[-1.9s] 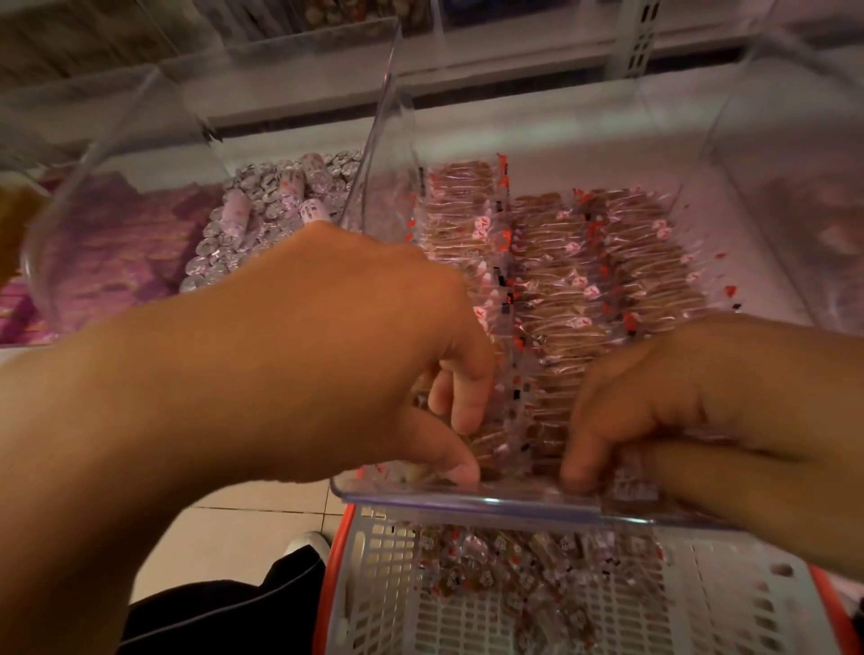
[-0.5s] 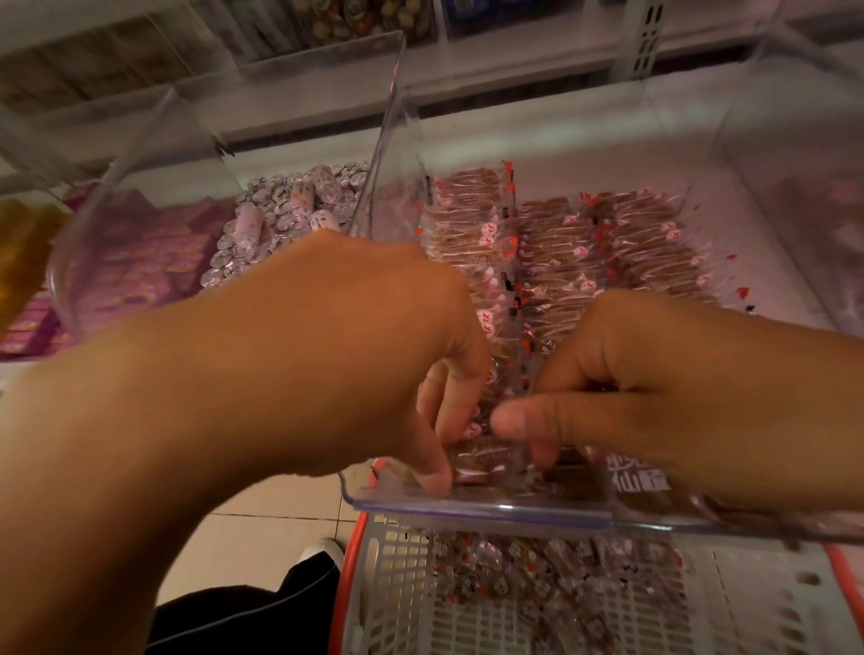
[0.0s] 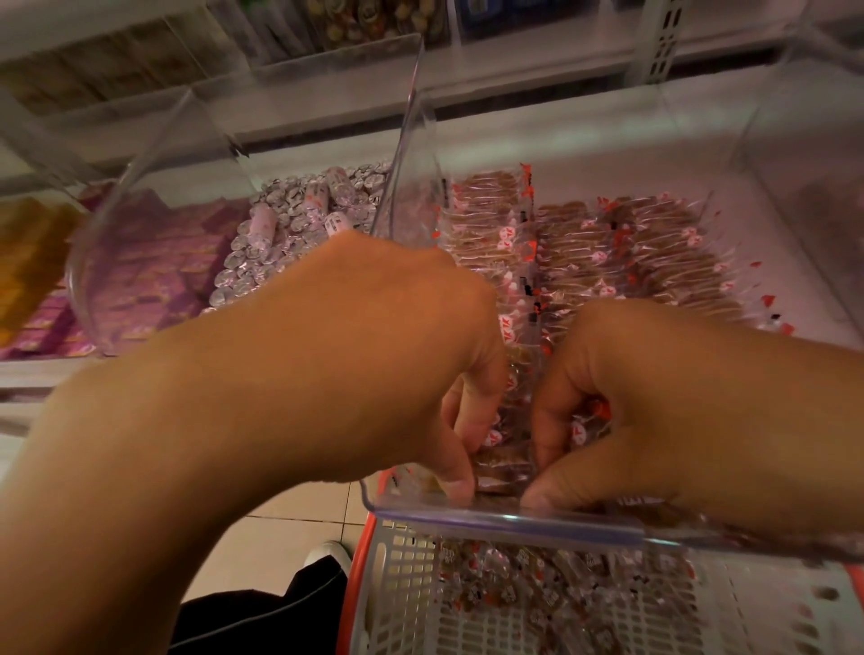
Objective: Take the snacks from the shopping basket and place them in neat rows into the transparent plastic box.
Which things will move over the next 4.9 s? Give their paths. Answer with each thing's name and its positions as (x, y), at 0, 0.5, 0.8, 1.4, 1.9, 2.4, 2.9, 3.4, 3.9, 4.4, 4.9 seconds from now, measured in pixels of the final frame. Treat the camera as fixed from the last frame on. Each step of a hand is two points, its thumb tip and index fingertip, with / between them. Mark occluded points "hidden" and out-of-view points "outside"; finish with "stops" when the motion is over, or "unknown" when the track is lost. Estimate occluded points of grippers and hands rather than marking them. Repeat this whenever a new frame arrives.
bunch of clear-wrapped brown snacks: hidden hidden hidden hidden hidden hidden hidden hidden (507, 634) outside outside
right hand: (492, 551)/(502, 485) (537, 436)/(532, 476) (686, 400)/(628, 365) (594, 161)/(583, 158) (632, 161)/(605, 122) outside/(612, 607) (555, 648)/(620, 592) (546, 618)/(588, 605) outside/(576, 654) outside outside

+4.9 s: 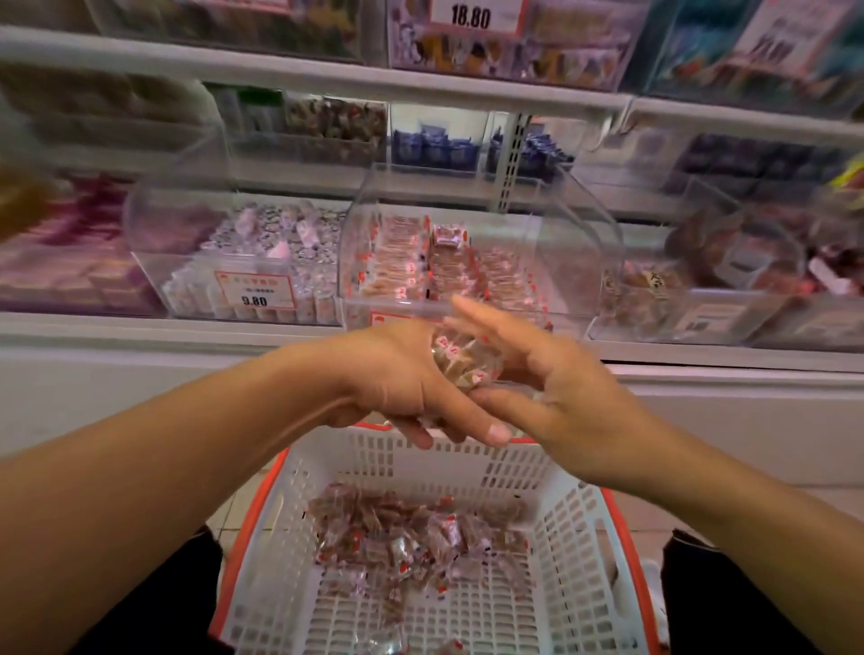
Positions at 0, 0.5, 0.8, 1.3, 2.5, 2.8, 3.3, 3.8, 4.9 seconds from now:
bunch of clear-wrapped brown snacks: (466, 357) (479, 214) (451, 237) (446, 239) stops
bunch of clear-wrapped brown snacks: hidden hidden hidden hidden hidden hidden (402, 654) (404, 645) (429, 587)
left hand: (504, 449)/(508, 401) (414, 178)/(408, 176) (406, 267)/(404, 260) (407, 266)/(401, 265) (437, 326)/(399, 353) (372, 625)/(360, 597) outside/(379, 643) outside/(389, 647) (401, 610)/(402, 602)
right hand: (466, 399)/(450, 299) (483, 246)/(499, 236) (456, 253)/(467, 245) (465, 252)/(439, 210) (510, 279)/(488, 281) outside/(462, 633) outside/(426, 626) (428, 643)/(426, 631) (456, 571)/(457, 557)

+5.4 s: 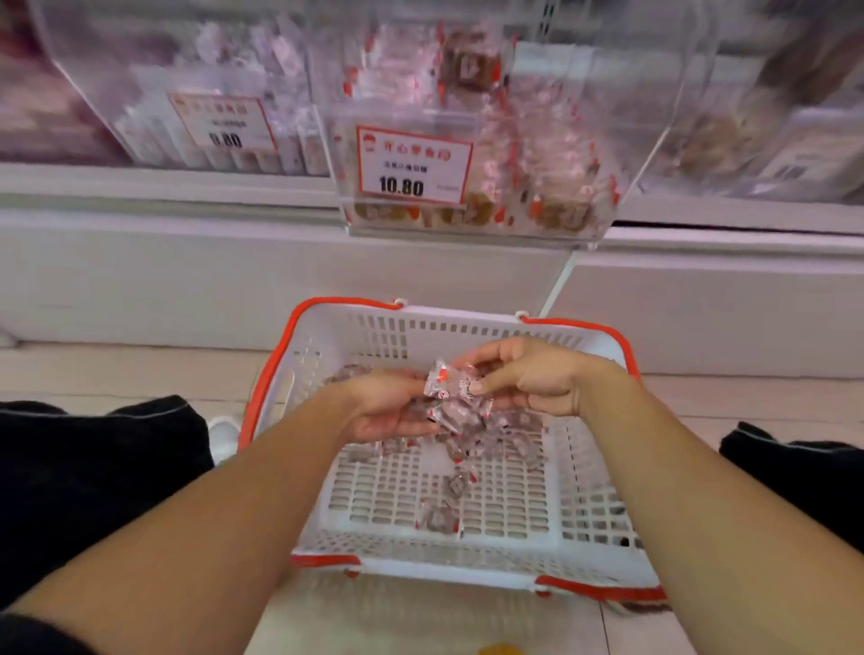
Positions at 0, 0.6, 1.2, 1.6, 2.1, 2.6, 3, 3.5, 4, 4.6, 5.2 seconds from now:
bunch of clear-wrapped brown snacks: (454, 394) (482, 224) (471, 148) (491, 193) (472, 55) (470, 59) (463, 67) (460, 75) outside hidden hidden
left hand: (445, 394)/(455, 393) (512, 131)/(545, 227) (530, 241)/(534, 199) (498, 287)/(501, 175) (396, 37)/outside (393, 57)/(399, 8) (394, 56)/(402, 12) (396, 56)/(406, 23) (437, 114)/(384, 154) (389, 413)/(354, 366) (406, 426)/(394, 416)
right hand: (472, 395)/(452, 372) (536, 225)/(500, 154) (499, 181)/(490, 43) (479, 241)/(460, 161) (487, 79)/(503, 56) (479, 89)/(507, 17) (484, 81)/(469, 28) (441, 74)/(448, 27) outside/(538, 56) (474, 419)/(540, 387) (420, 421)/(447, 394)

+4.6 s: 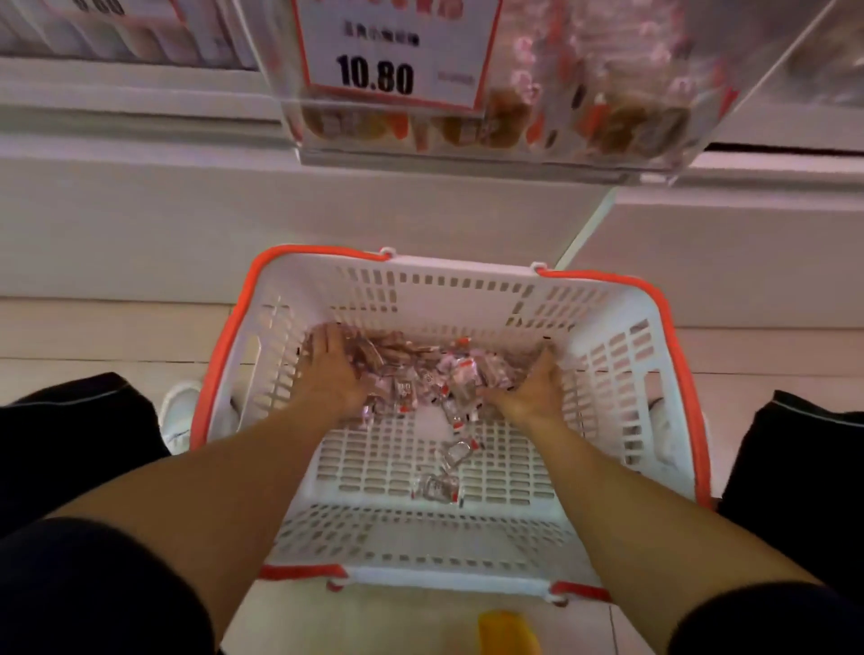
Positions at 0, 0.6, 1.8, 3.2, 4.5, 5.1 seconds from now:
bunch of clear-wrapped brown snacks: hidden (409, 378) (427, 397) hidden outside outside
left hand: (379, 381)/(336, 326) (399, 392)/(385, 380) (419, 384)/(440, 386) unknown
right hand: (476, 385)/(551, 347) (415, 388)/(445, 356) (466, 386)/(464, 376) unknown

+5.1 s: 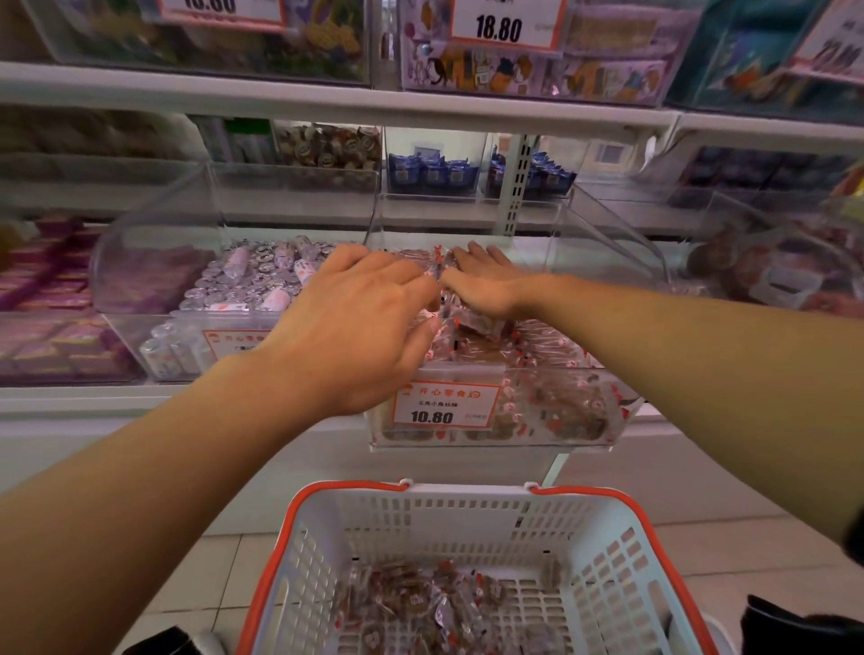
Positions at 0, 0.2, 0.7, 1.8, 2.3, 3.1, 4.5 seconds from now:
bunch of clear-wrapped brown snacks: hidden hidden hidden hidden hidden outside (575, 392)
left hand: (440, 317)/(427, 310) (440, 318)/(427, 312) (442, 319)/(427, 313) (438, 557)/(429, 548) outside outside (501, 358)/(502, 347)
right hand: (437, 271)/(451, 249) (433, 276)/(448, 250) (446, 315)/(446, 248) (462, 536)/(464, 553) outside/(468, 589) outside/(495, 650) (612, 388)/(579, 386)

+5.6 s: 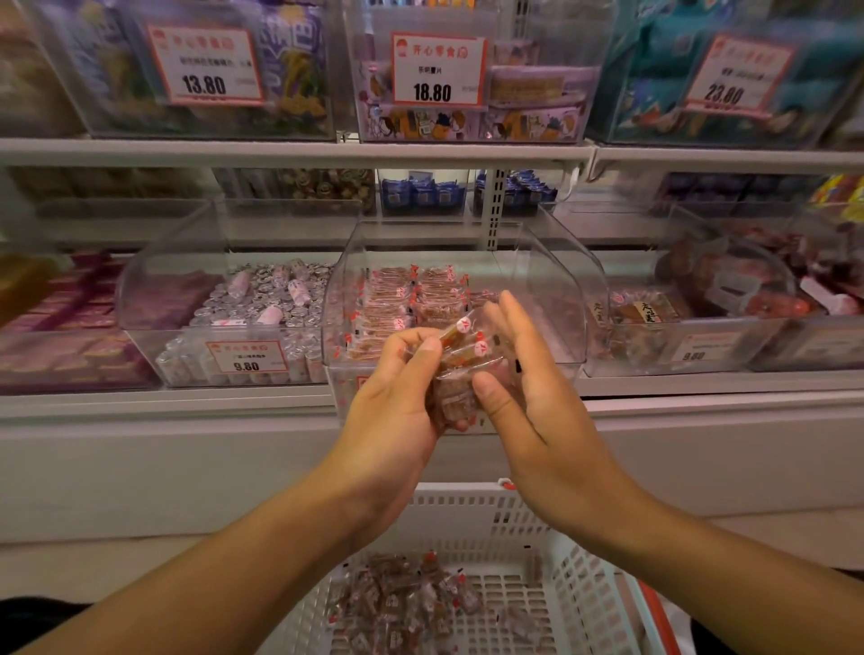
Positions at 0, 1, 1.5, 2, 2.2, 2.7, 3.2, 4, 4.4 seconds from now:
bunch of clear-wrapped brown snacks: (468, 367) (453, 285) (435, 322) (437, 336) (437, 336) hidden hidden hidden hidden
left hand: (438, 334)/(461, 339) (385, 264)/(388, 260) (404, 332)/(401, 331) (405, 330)/(395, 336) (411, 422)/(388, 442) (402, 653)/(330, 635) (406, 641)/(390, 634) outside outside
right hand: (475, 373)/(500, 289) (457, 311)/(457, 286) (437, 340)/(427, 294) (431, 284)/(439, 251) (517, 402)/(497, 423) outside/(541, 580) (459, 619)/(469, 589) (439, 638)/(441, 611) (470, 613)/(480, 609)

